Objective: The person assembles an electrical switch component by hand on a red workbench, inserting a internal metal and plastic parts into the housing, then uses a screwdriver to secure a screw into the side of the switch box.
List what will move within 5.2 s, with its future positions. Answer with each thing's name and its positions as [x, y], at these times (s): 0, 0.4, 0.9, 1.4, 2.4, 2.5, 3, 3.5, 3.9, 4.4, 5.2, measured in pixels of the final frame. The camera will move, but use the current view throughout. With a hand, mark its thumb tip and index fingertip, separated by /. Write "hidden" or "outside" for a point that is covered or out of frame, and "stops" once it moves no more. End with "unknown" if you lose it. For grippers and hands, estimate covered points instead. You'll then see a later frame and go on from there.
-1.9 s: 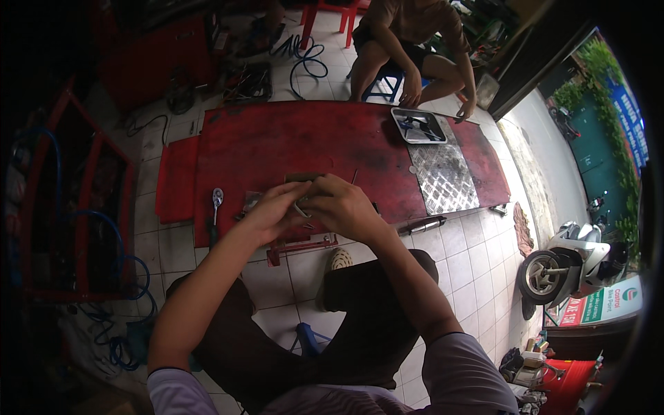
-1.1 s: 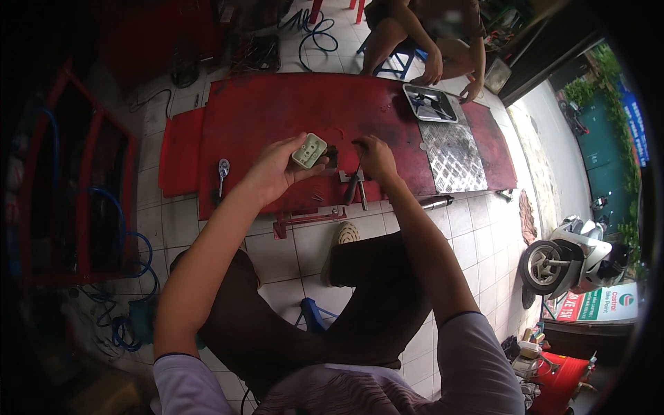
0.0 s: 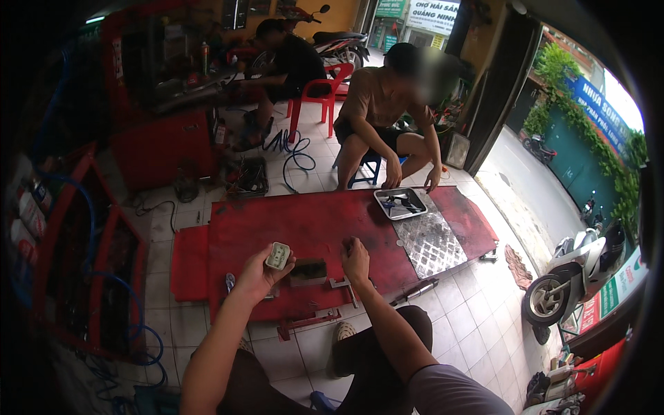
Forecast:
small pale green switch box: [278, 255] [292, 264] [297, 263] [290, 265] [291, 266] [290, 266] [290, 267] [291, 268] [290, 269] [290, 265] [281, 265]
long screwdriver with dark red handle: [348, 249] [355, 229] [347, 245] [333, 250] [334, 251] [333, 253] [331, 254] [329, 254] [329, 255] [333, 244] [318, 255]
left hand: [269, 244]/[284, 247] [285, 252]/[297, 257] [291, 250]/[300, 254] [284, 252]/[293, 256] [284, 252]/[294, 258] [284, 253]/[294, 259] [283, 254]/[294, 259] [285, 255]/[294, 259] [285, 257]/[293, 259] [286, 253]/[292, 254] [276, 255]/[284, 257]
right hand: [343, 246]/[349, 241] [392, 226]/[391, 220] [387, 230]/[383, 221] [373, 237]/[371, 227] [375, 238]/[372, 228] [375, 240]/[372, 228] [372, 241]/[370, 229] [369, 242]/[368, 229] [368, 241]/[367, 230] [372, 233]/[372, 220] [363, 248]/[362, 232]

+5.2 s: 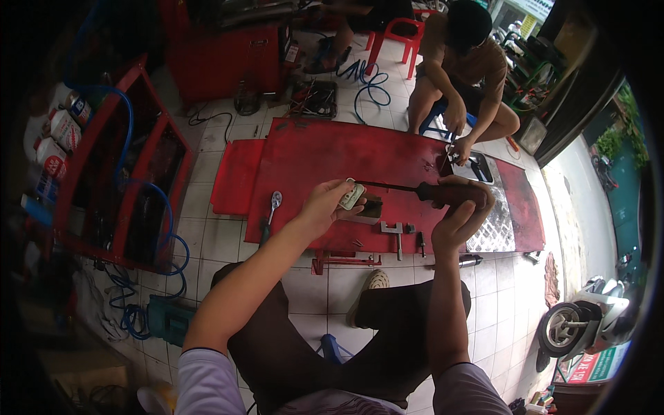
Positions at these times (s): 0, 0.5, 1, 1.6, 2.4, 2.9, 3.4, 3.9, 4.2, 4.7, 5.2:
small pale green switch box: [352, 195] [347, 199] [346, 200] [345, 192] [375, 196] [375, 209] [377, 192] [373, 194] [369, 195] [356, 201] [353, 199]
long screwdriver with dark red handle: [419, 191] [409, 197] [404, 197] [404, 183] [459, 178] [454, 185] [452, 170] [450, 175] [446, 182] [417, 193] [406, 189]
left hand: [349, 181]/[357, 186] [346, 185]/[351, 187] [347, 188]/[351, 188] [350, 184]/[350, 178] [381, 190]/[381, 186] [381, 202]/[381, 198] [381, 185]/[381, 184] [377, 189]/[378, 186] [374, 190]/[375, 188] [358, 195]/[361, 196] [356, 190]/[360, 192]
right hand: [472, 199]/[470, 180] [458, 204]/[460, 184] [448, 200]/[457, 180] [433, 185]/[448, 163] [479, 181]/[496, 150] [478, 181]/[487, 151] [473, 171]/[484, 143] [474, 178]/[482, 151] [470, 183]/[477, 162] [441, 191]/[450, 174] [431, 188]/[438, 171]

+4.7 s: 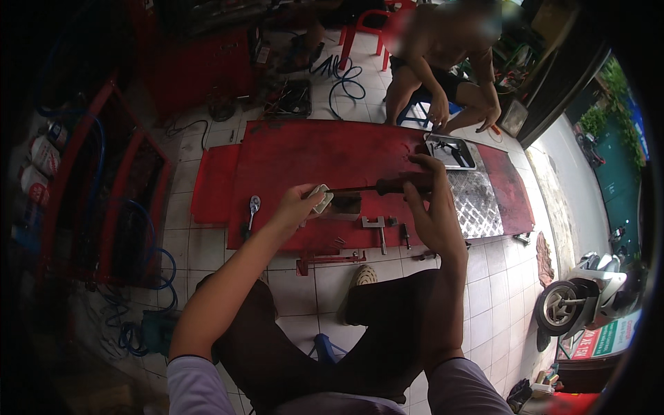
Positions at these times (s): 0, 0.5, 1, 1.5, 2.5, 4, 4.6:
right hand: [407, 183]/[417, 162] [395, 180]/[402, 161] [415, 182]/[423, 160] [409, 181]/[425, 166] [407, 196]/[420, 172] [399, 189]/[408, 163] [394, 194]/[403, 171]

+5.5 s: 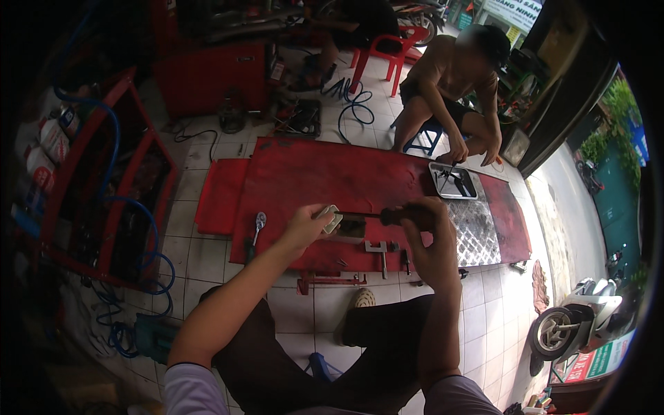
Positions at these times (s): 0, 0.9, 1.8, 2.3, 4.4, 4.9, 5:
small pale green switch box: [331, 219] [340, 223] [346, 223] [349, 225] [352, 224] [340, 226] [340, 222]
long screwdriver with dark red handle: [384, 217] [400, 218] [406, 218] [410, 218] [416, 218] [396, 229] [393, 226]
left hand: [332, 209]/[334, 207] [343, 214]/[345, 211] [349, 216]/[352, 212] [352, 217]/[355, 213] [357, 216]/[359, 208] [343, 219]/[346, 214] [343, 215]/[345, 208]
right hand: [408, 223]/[416, 199] [422, 222]/[435, 203] [424, 223]/[440, 206] [425, 221]/[440, 205] [429, 224]/[450, 205] [413, 238]/[428, 216] [413, 233]/[428, 214]

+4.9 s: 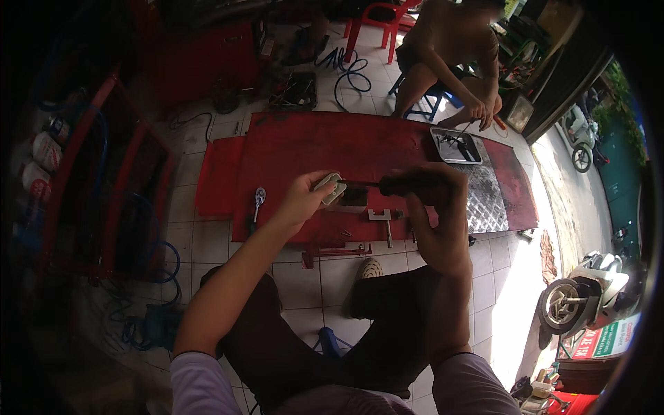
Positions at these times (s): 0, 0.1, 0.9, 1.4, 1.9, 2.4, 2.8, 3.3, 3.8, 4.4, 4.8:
small pale green switch box: [331, 189] [330, 184] [332, 170] [324, 177] [326, 181] [333, 181] [328, 179] stops
long screwdriver with dark red handle: [386, 186] [382, 181] [384, 165] [383, 165] [394, 168] [409, 169] [400, 167] [400, 167] [397, 169] stops
left hand: [333, 181]/[337, 175] [332, 176]/[335, 169] [333, 167]/[335, 160] [328, 168]/[330, 161] [331, 172]/[332, 163] [339, 173]/[339, 164] [334, 169]/[335, 161] stops
right hand: [407, 196]/[424, 169] [408, 190]/[424, 166] [397, 177]/[422, 154] [410, 181]/[427, 143] [419, 181]/[439, 152] [429, 177]/[454, 157] [420, 174]/[447, 155] [419, 176]/[446, 155] [414, 178]/[442, 156] [413, 178]/[440, 155] [409, 179]/[435, 157]

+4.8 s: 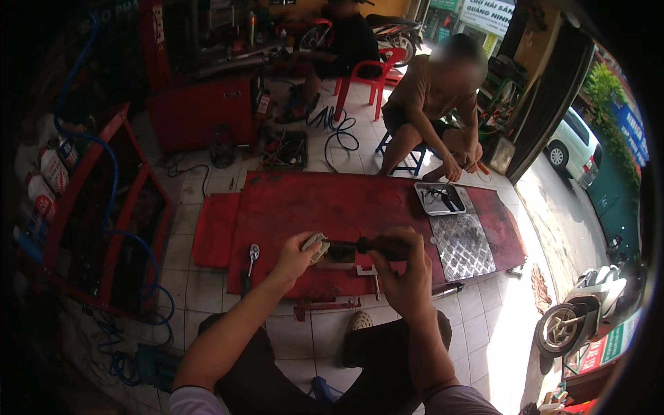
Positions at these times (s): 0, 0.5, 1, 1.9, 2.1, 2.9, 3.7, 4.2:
small pale green switch box: [316, 247] [307, 253] [307, 245] [310, 240] [303, 243] [255, 233] [180, 203] [192, 216]
long screwdriver with dark red handle: [362, 245] [349, 256] [361, 252] [368, 243] [356, 249] [329, 223] [263, 208] [267, 223]
left hand: [320, 240]/[322, 233] [309, 243]/[311, 236] [309, 240]/[312, 233] [312, 232]/[316, 225] [305, 235]/[309, 229] [253, 229]/[259, 227] [176, 196]/[184, 192] [189, 211]/[196, 207]
right hand: [375, 250]/[391, 233] [365, 262]/[383, 244] [374, 267]/[395, 247] [380, 257]/[402, 234] [372, 258]/[391, 238] [345, 225]/[361, 220] [261, 199]/[269, 192] [265, 223]/[272, 215]

